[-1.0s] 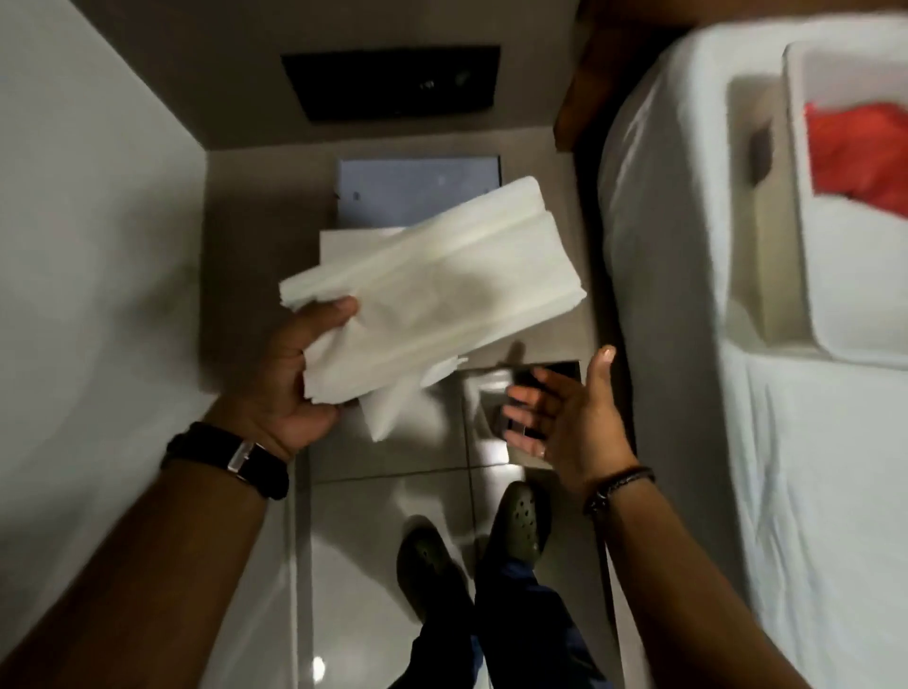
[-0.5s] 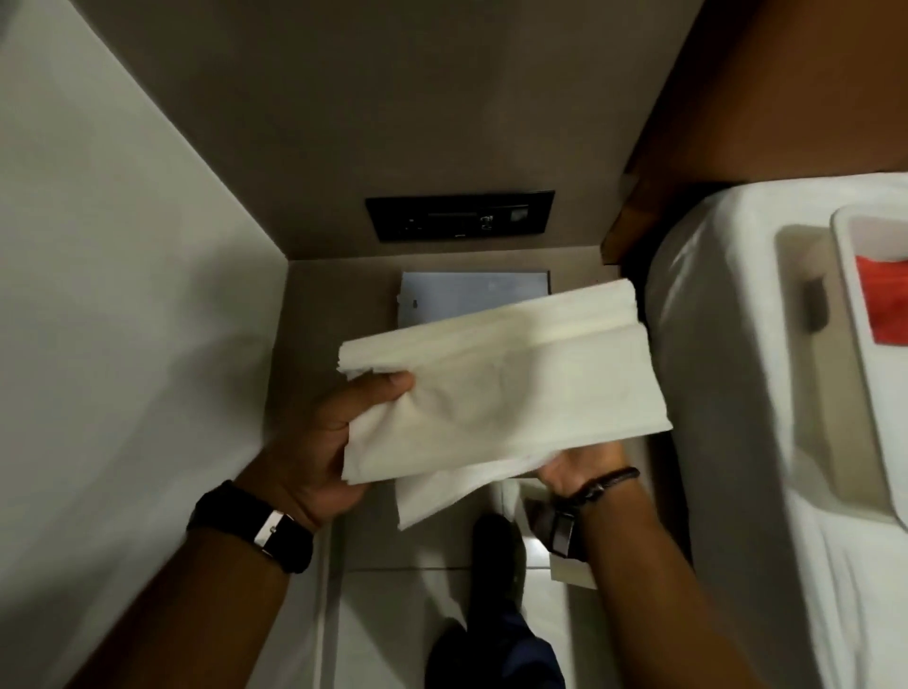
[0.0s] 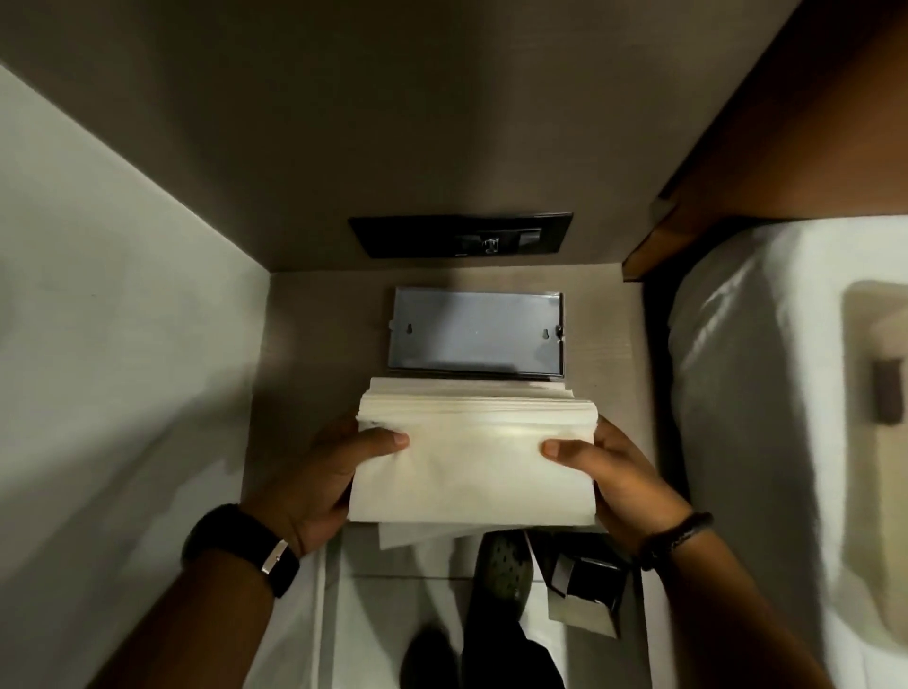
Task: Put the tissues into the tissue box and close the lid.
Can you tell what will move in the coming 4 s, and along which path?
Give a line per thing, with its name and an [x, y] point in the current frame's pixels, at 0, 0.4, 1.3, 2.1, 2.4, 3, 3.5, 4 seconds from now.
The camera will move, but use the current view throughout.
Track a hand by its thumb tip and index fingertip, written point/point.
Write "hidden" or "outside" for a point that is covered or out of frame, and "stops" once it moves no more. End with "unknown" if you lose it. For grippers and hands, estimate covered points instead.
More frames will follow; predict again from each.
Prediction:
stack of white tissues: [475, 459] [467, 517] [475, 300] [469, 312] [469, 320] [469, 316] [428, 337] [428, 337]
white tissue box lid with oval slot: [470, 386] [470, 386] [470, 386] [470, 386] [470, 386] [470, 386] [470, 386] [442, 437]
left hand: [405, 440]/[422, 408] [417, 500]/[417, 472] [430, 287]/[431, 288] [441, 371]/[451, 277] [436, 378]/[448, 286] [424, 361]/[449, 284] [404, 359]/[376, 272] [383, 433]/[381, 419]
right hand: [543, 446]/[529, 407] [528, 499]/[525, 476] [524, 298]/[529, 295] [492, 374]/[502, 275] [502, 372]/[503, 285] [504, 366]/[511, 285] [538, 367]/[578, 283] [530, 433]/[542, 449]

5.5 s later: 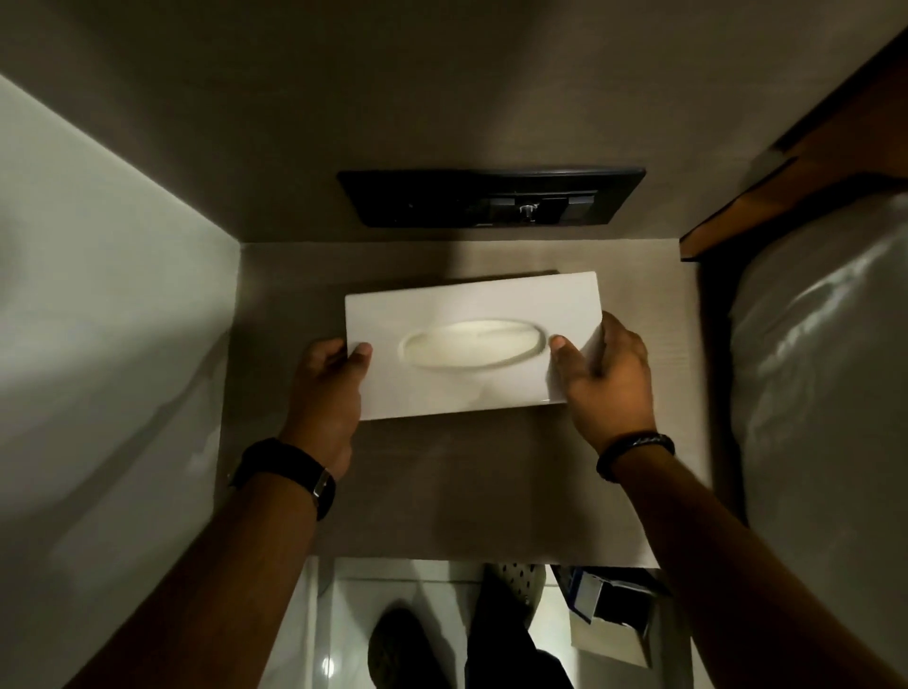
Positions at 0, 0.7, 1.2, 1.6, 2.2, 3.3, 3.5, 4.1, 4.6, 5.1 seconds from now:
stack of white tissues: [474, 344] [474, 344] [474, 344] [474, 344] [474, 344] [474, 344] [474, 344] [443, 356] [454, 352] [470, 347]
left hand: [363, 341]/[353, 337] [346, 336]/[341, 334] [357, 339]/[349, 336] [361, 340]/[355, 338] [387, 343]/[349, 307] [471, 398]/[402, 303] stops
right hand: [559, 337]/[587, 312] [545, 324]/[573, 297] [546, 329]/[572, 304] [551, 333]/[569, 310] [553, 355]/[590, 310] [487, 354]/[491, 325] [480, 353]/[483, 336] [484, 346]/[497, 329] [491, 341]/[500, 334] [496, 362]/[507, 312]

